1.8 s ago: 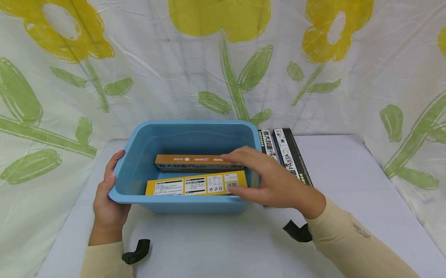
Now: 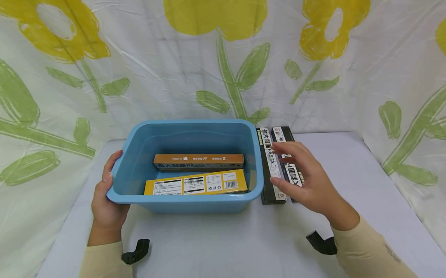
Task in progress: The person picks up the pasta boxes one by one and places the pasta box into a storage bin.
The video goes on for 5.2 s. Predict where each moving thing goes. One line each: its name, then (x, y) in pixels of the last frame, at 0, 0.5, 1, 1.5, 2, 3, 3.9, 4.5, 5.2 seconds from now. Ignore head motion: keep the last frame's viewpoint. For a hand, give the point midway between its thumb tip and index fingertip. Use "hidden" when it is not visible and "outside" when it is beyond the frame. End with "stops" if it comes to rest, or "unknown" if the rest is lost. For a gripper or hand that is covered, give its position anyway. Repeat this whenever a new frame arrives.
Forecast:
right hand: (271, 164) (279, 165) (286, 167) (292, 169) (294, 170) (298, 174) (296, 181) (294, 183) (293, 184)

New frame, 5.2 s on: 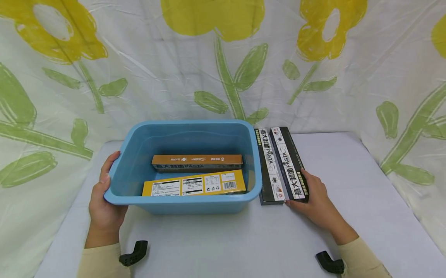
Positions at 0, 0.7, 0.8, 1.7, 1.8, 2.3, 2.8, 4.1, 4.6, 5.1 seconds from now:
black and white pasta box: (289, 163) (292, 160) (293, 160) (297, 156) (298, 157) (299, 157) (299, 157) (303, 158) (304, 157) (303, 154)
right hand: (292, 185) (296, 180) (296, 180) (304, 176) (305, 176) (307, 176) (306, 176) (313, 174) stops

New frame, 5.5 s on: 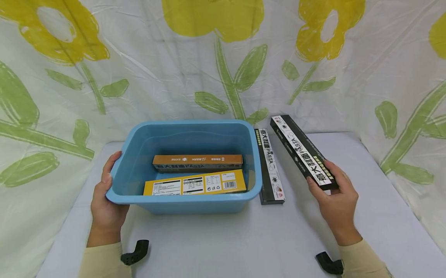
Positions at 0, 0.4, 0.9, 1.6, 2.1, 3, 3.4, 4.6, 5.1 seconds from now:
black and white pasta box: (303, 151) (304, 150) (304, 148) (301, 145) (297, 146) (287, 152) (281, 156) (268, 162) (261, 164)
right hand: (315, 172) (316, 172) (318, 173) (320, 175) (317, 177) (311, 183) (306, 185) (297, 191) (293, 192)

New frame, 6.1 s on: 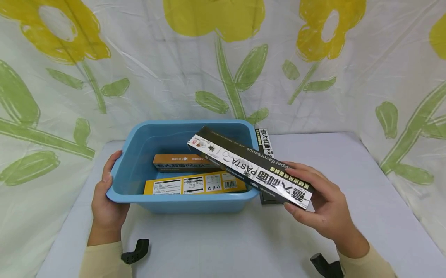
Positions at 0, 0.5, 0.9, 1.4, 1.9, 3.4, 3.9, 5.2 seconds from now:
black and white pasta box: (249, 167) (245, 168) (242, 169) (239, 170) (237, 172) (229, 173) (216, 174) (187, 178)
right hand: (285, 190) (281, 188) (280, 187) (280, 180) (279, 174) (259, 167) (245, 171) (212, 177)

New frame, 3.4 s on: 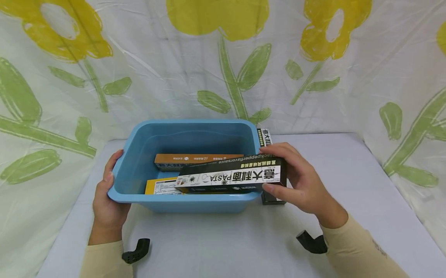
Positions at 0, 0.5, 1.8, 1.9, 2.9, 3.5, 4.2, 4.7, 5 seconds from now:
black and white pasta box: (231, 174) (218, 175) (189, 178) (189, 178) (193, 182) stops
right hand: (261, 169) (247, 172) (214, 178) (213, 177) (213, 177) (216, 177) (231, 172) (245, 166) (256, 162)

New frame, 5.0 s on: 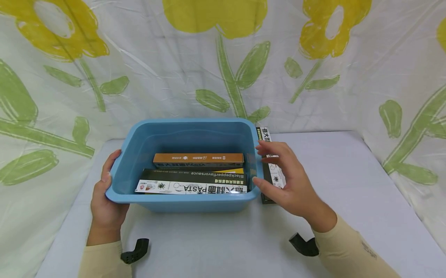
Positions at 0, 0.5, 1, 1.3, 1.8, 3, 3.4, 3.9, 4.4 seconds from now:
right hand: (255, 161) (266, 165) (271, 168) (272, 168) (272, 172) (268, 183) (266, 187) stops

